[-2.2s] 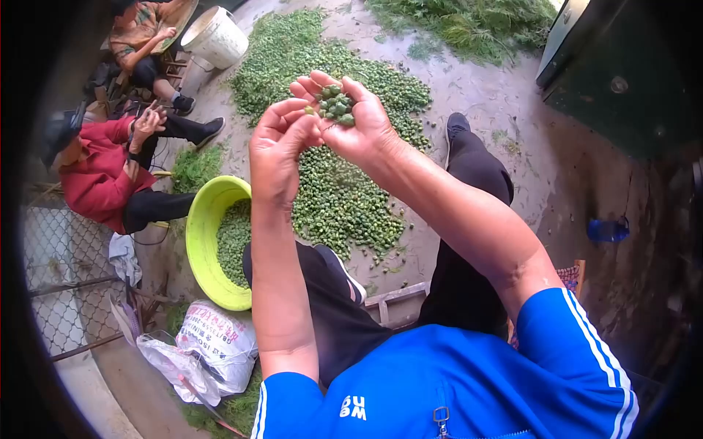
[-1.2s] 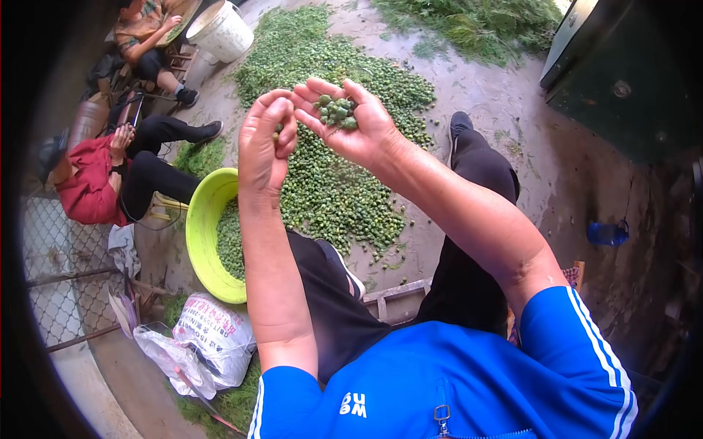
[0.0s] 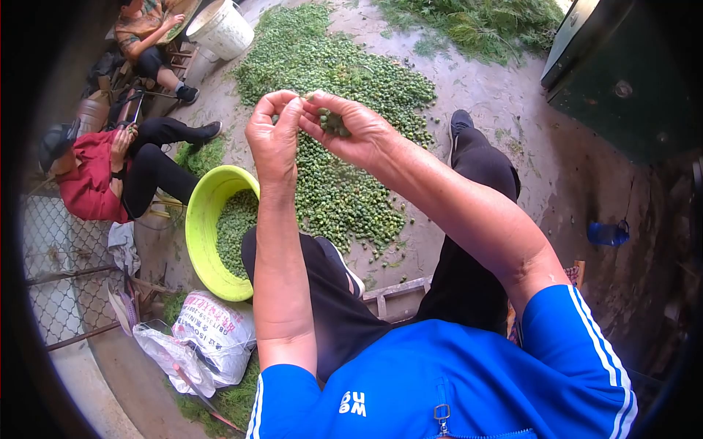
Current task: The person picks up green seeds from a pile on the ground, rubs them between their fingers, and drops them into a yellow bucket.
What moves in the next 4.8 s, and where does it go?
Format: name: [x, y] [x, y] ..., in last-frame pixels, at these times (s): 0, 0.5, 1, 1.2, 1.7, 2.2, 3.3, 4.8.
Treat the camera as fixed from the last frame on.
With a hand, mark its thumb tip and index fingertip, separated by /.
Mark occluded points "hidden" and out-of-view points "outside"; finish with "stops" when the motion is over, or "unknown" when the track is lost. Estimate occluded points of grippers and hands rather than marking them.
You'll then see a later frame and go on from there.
handful of green seeds: [333, 123] [334, 121] [338, 108] [339, 110] [344, 108] [348, 108] [372, 92] [354, 100]
left hand: [299, 100]/[297, 97] [312, 104]/[308, 87] [301, 104]/[302, 92] [326, 112]/[322, 88] [280, 104]/[291, 99] [183, 216]/[182, 213] [378, 113]/[372, 84] [296, 90]/[319, 76]
right hand: [316, 92]/[314, 96] [320, 89]/[315, 96] [349, 77]/[311, 81] [346, 77]/[309, 80] [349, 78]/[315, 79] [353, 73]/[316, 75] [392, 58]/[341, 62] [376, 69]/[334, 73]

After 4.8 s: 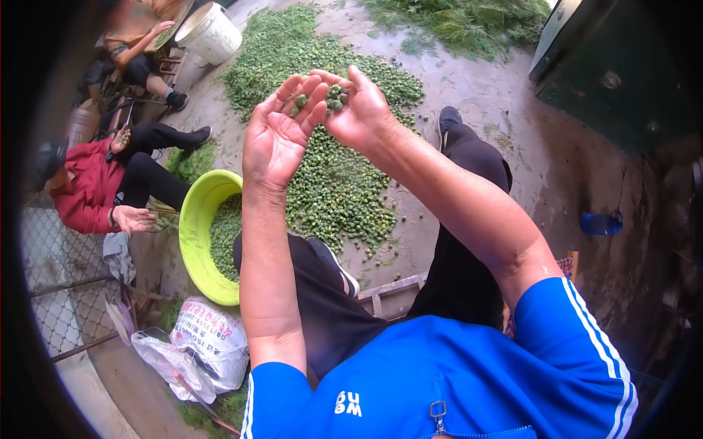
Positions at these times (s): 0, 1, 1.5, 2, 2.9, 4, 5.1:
handful of green seeds: [335, 99] [325, 106] [321, 115] [325, 107] [325, 112] [307, 110] [311, 112]
left hand: [278, 91]/[301, 76] [305, 104]/[308, 93] [309, 111]/[304, 101] [267, 106]/[274, 95] [314, 112]/[315, 104] [172, 175]/[181, 165] [267, 123]/[274, 116]
right hand: [357, 68]/[316, 73] [344, 72]/[306, 83] [336, 81]/[303, 92] [341, 75]/[303, 84] [340, 77]/[301, 89] [333, 67]/[286, 82] [333, 73]/[286, 89]

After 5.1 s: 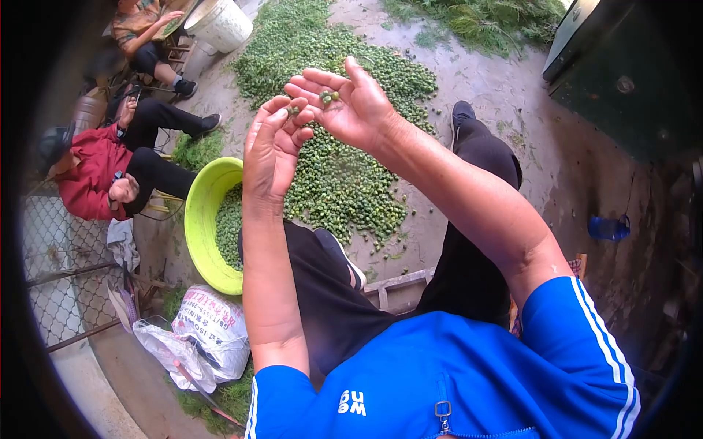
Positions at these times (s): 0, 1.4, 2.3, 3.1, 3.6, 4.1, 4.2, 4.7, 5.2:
left hand: [284, 106]/[291, 99] [326, 117]/[324, 108] [222, 132]/[243, 118] [205, 139]/[211, 129] [368, 176]/[367, 172] [386, 192]/[389, 178] [381, 196]/[385, 182] [362, 205]/[362, 199] [294, 105]/[317, 98]
right hand: [352, 59]/[303, 74] [335, 77]/[297, 98] [354, 70]/[343, 81] [342, 74]/[326, 80] [368, 65]/[349, 71] [396, 56]/[369, 65] [396, 55]/[369, 65] [390, 66]/[366, 74] [360, 91]/[336, 99]

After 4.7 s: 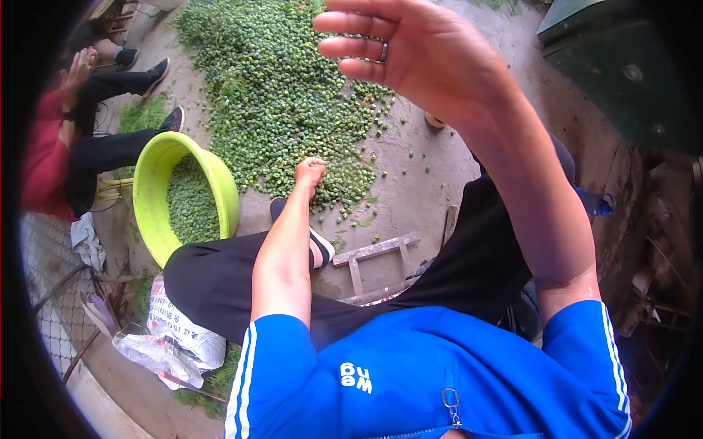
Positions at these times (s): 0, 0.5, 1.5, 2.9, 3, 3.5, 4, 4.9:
handful of green seeds: hidden [266, 80] [291, 48] [297, 30] [301, 28] [301, 29] [292, 27] [271, 67]
left hand: [323, 169]/[322, 162] [218, 68]/[252, 53] [303, 83]/[293, 52] [277, 60]/[269, 43] [263, 59]/[259, 44] [290, 64]/[287, 46] [83, 219]/[91, 196] [245, 55]/[263, 24]
right hand: outside/[333, 10] [320, 38]/[284, 50] [308, 2]/[248, 12] outside outside outside outside [301, 0]/[228, 29]

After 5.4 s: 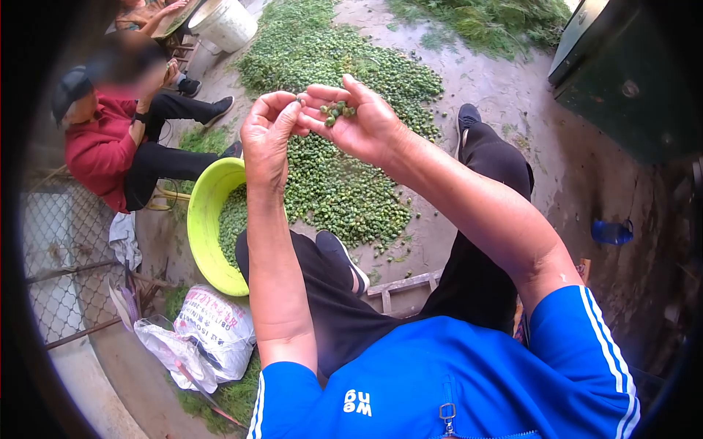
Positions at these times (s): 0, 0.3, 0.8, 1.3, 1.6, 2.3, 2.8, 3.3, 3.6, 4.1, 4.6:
left hand: [295, 104]/[293, 96] [295, 102]/[293, 93] [331, 117]/[324, 109] [316, 112]/[311, 102] [320, 104]/[314, 102] [323, 109]/[319, 96] [309, 109]/[311, 102] [312, 102]/[311, 99] [306, 101]/[306, 99] [298, 102]/[299, 100] [311, 105]/[314, 103]
right hand: [348, 76]/[311, 91] [351, 71]/[315, 86] [352, 72]/[312, 82] [317, 93]/[320, 95] [325, 87]/[324, 92] [362, 68]/[313, 80] [359, 68]/[312, 81] [348, 73]/[315, 88] [318, 97]/[315, 97] [316, 96]/[312, 97] [340, 84]/[327, 87]

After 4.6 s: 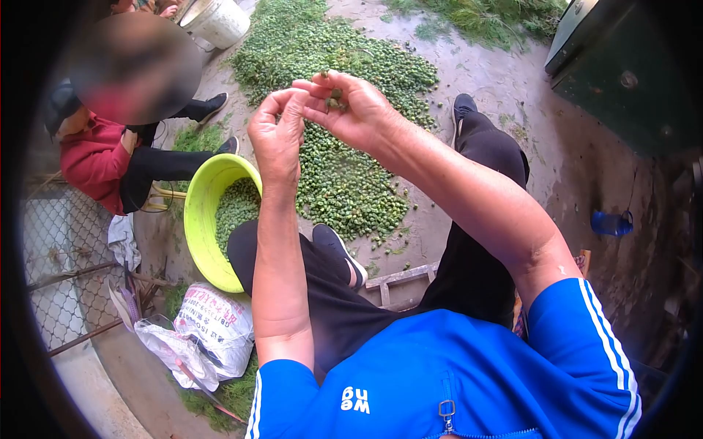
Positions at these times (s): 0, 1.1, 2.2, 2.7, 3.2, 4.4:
handful of green seeds: [335, 100] [326, 110] [314, 114] [296, 118] hidden hidden
left hand: [300, 97]/[303, 94] [336, 107]/[325, 103] [311, 97]/[320, 94] [283, 105]/[300, 97] [163, 205]/[165, 204] [328, 151]/[319, 140]
right hand: [330, 75]/[316, 78] [332, 73]/[320, 74] [336, 63]/[323, 70] [418, 4]/outside [384, 17]/[377, 6] [458, 34]/[427, 26]

